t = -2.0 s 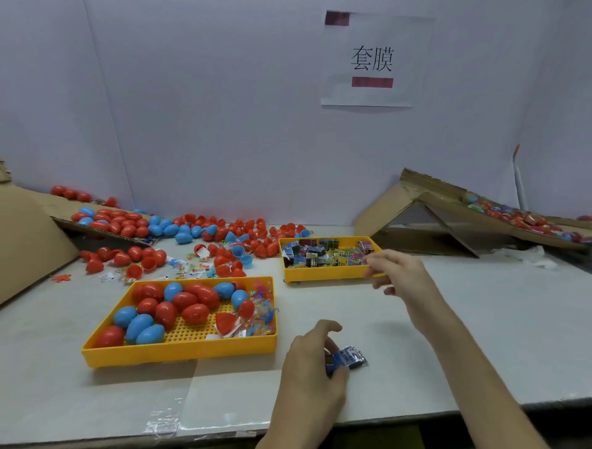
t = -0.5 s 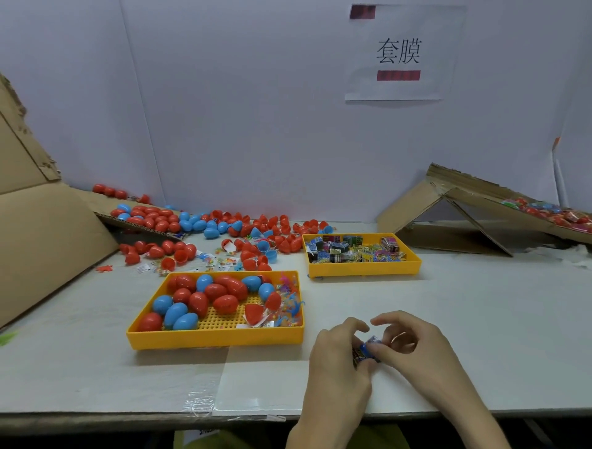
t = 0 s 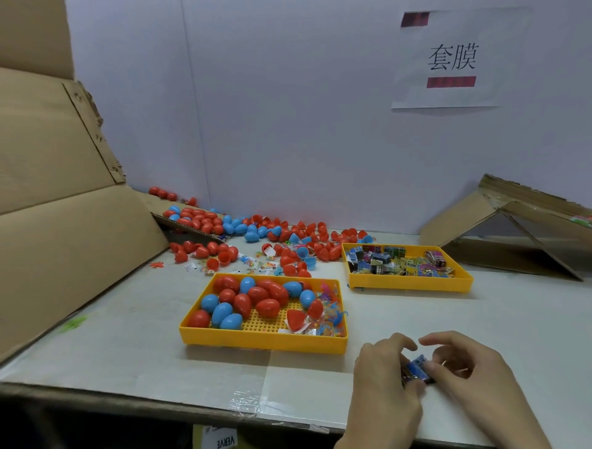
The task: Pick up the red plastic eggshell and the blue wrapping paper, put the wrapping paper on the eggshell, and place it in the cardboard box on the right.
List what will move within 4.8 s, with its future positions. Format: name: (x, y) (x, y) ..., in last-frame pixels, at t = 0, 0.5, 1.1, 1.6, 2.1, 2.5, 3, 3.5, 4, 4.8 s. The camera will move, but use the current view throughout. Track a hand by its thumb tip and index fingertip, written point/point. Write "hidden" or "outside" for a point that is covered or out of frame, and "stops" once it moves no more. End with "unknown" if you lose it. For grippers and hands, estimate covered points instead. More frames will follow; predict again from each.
blue wrapper sleeve: (419, 368) (440, 359) (430, 357) (397, 337) (412, 333) (405, 335) (386, 330) (387, 334) (377, 333) (385, 332)
pink wrapper sleeve: (408, 374) (423, 372) (417, 374) (412, 375) stops
left hand: (417, 372)/(421, 337) (411, 372)/(412, 332) (424, 350)/(431, 343) (402, 355)/(398, 348) (408, 343)/(402, 342) (393, 337)/(397, 333) (377, 324)/(381, 324) (377, 327)/(371, 319) (368, 322)/(369, 320) (378, 325)/(377, 321)
right hand: (425, 371)/(415, 353) (448, 365)/(437, 349) (433, 388)/(425, 349) (393, 351)/(403, 355) (411, 343)/(408, 352) (409, 341)/(405, 339) (388, 330)/(385, 325) (391, 326)/(391, 330) (395, 336)/(382, 333) (394, 336)/(391, 332)

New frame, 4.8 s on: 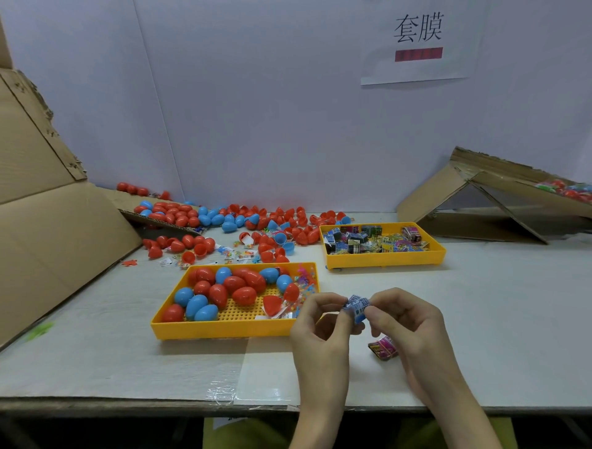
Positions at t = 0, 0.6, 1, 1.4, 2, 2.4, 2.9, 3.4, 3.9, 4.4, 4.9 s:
red plastic egg: (244, 296) (244, 296) (244, 296) (244, 296) (245, 294) (260, 266) (318, 301) (340, 301) (345, 304) (343, 306) (346, 310)
blue wrapper sleeve: (356, 309) (355, 316) (359, 312) (360, 313) (366, 311) (365, 302) (354, 304) (362, 297) (361, 302) (356, 306) (361, 307)
left hand: (350, 303)/(349, 299) (352, 308)/(355, 301) (353, 303)/(354, 302) (351, 307)/(349, 308) (262, 284)/(261, 275) (265, 254)/(268, 242) (317, 289)/(315, 281) (339, 306)/(342, 284) (348, 303)/(344, 287) (351, 309)/(342, 291) (359, 317)/(345, 293)
right hand: (364, 312)/(362, 308) (367, 313)/(359, 320) (367, 304)/(360, 309) (368, 315)/(361, 321) (378, 309)/(365, 301) (379, 303)/(365, 293) (377, 313)/(357, 311) (380, 306)/(363, 290) (364, 309)/(366, 300) (365, 309)/(361, 310) (376, 307)/(362, 307)

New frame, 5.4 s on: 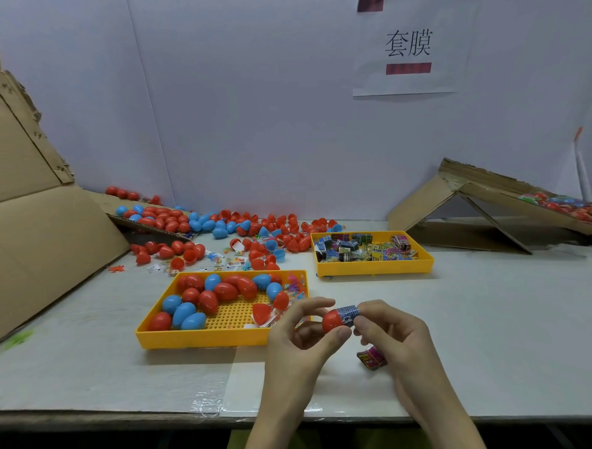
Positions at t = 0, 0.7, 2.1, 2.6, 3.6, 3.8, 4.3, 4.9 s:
red plastic egg: (335, 320) (334, 321) (356, 304) (358, 303) (352, 301) (353, 301) (351, 298) (360, 298)
blue wrapper sleeve: (348, 316) (341, 311) (358, 293) (359, 290) (353, 294) (355, 296) (353, 300) (360, 296)
left hand: (354, 330)/(337, 301) (360, 328)/(337, 311) (357, 310)/(355, 292) (351, 308)/(355, 297) (353, 307)/(367, 306) (355, 309)/(370, 308) (351, 309)/(353, 292) (362, 308)/(354, 284)
right hand: (349, 323)/(347, 319) (342, 321)/(349, 319) (360, 326)/(368, 299) (360, 323)/(372, 296) (356, 325)/(364, 296) (359, 326)/(368, 299) (363, 311)/(364, 301) (370, 317)/(371, 290)

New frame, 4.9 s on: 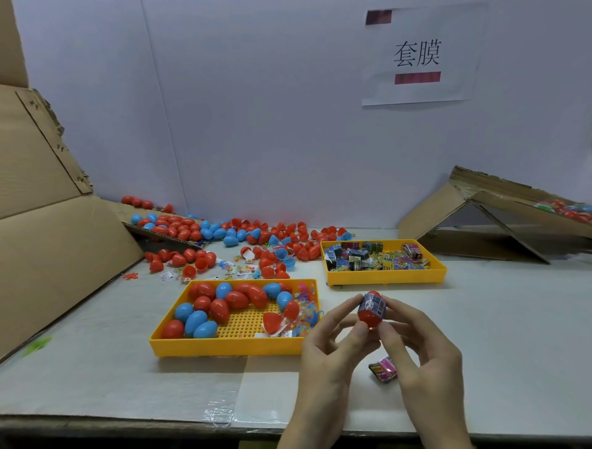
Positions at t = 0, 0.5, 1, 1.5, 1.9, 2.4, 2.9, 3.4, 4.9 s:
red plastic egg: (372, 309) (368, 320) (363, 323) (368, 330) (373, 323) (376, 325) (373, 324) (371, 324) (367, 326)
blue wrapper sleeve: (372, 306) (368, 314) (362, 317) (365, 326) (372, 321) (375, 324) (373, 323) (371, 323) (367, 320)
left hand: (374, 319)/(365, 295) (379, 325)/(364, 301) (376, 329)/(364, 312) (391, 332)/(372, 309) (376, 330)/(365, 301) (369, 332)/(366, 303) (370, 334)/(365, 304) (361, 325)/(364, 296) (371, 329)/(364, 299)
right hand: (382, 329)/(382, 301) (377, 330)/(377, 302) (373, 334)/(371, 312) (383, 331)/(377, 320) (388, 329)/(383, 307) (396, 331)/(379, 308) (392, 330)/(381, 309) (398, 324)/(372, 308) (390, 325)/(372, 313)

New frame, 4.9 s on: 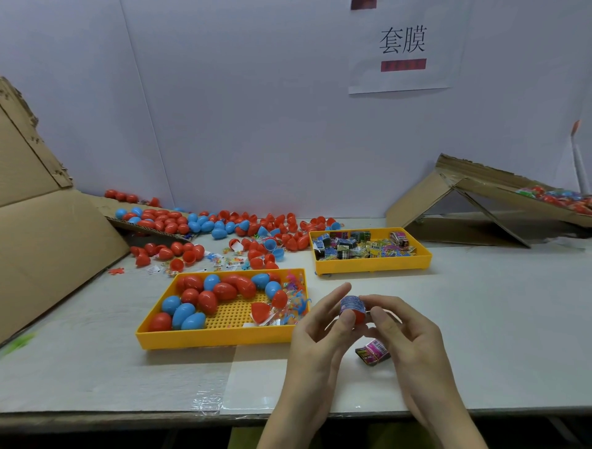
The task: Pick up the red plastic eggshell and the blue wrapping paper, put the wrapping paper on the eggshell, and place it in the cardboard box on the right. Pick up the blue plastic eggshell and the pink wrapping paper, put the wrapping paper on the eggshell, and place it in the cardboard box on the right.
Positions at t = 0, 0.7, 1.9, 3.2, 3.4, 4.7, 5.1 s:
red plastic egg: (352, 311) (361, 315) (485, 179) hidden hidden hidden hidden
blue wrapper sleeve: (352, 305) (363, 311) (485, 178) hidden hidden hidden hidden
pink wrapper sleeve: (373, 352) (373, 352) (377, 349) (372, 342) (375, 341) (378, 326) (377, 328)
left hand: (356, 314)/(350, 286) (352, 309)/(362, 295) (372, 351)/(386, 327) (371, 344)/(359, 295) (371, 344)/(359, 295) (372, 320)/(378, 322) (372, 323)/(372, 325)
right hand: (374, 309)/(357, 298) (378, 314)/(366, 313) (401, 237)/(389, 236) (374, 327)/(373, 307) (381, 323)/(380, 304) (379, 323)/(374, 321) (378, 323)/(379, 325)

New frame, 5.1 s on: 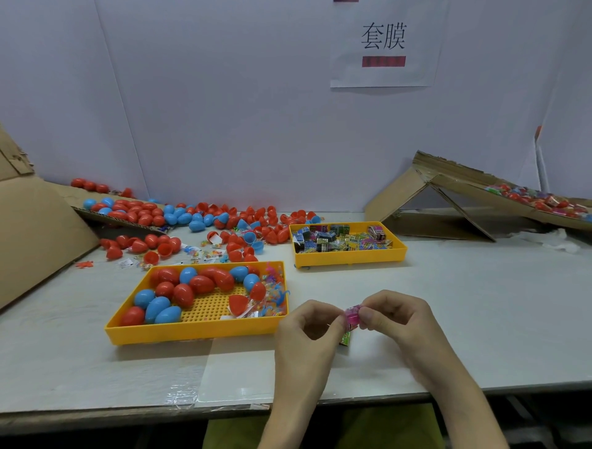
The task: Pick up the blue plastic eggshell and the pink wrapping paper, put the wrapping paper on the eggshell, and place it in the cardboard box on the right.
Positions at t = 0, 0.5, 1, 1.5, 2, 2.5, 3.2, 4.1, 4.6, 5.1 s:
pink wrapper sleeve: (352, 318) (351, 321) (355, 327) (357, 295) (357, 298) (358, 289) (363, 293) (360, 308) (357, 306) (365, 301)
blue plastic egg: (252, 282) (252, 282) (252, 282) (253, 278) (254, 275) (334, 286) (339, 297) (348, 310) (347, 311) (351, 305)
left hand: (349, 313)/(348, 315) (350, 314)/(346, 314) (348, 317)/(344, 315) (256, 267)/(283, 259) (250, 274)/(264, 264) (344, 296)/(337, 270) (339, 299)/(341, 283) (360, 315)/(354, 298) (358, 315)/(350, 298) (350, 314)/(349, 286)
right hand: (353, 312)/(355, 315) (358, 319)/(352, 322) (359, 316)/(348, 319) (376, 303)/(356, 297) (365, 303)/(356, 294) (373, 300)/(359, 278) (375, 301)/(362, 293) (369, 305)/(364, 312) (370, 305)/(355, 308) (373, 305)/(357, 299)

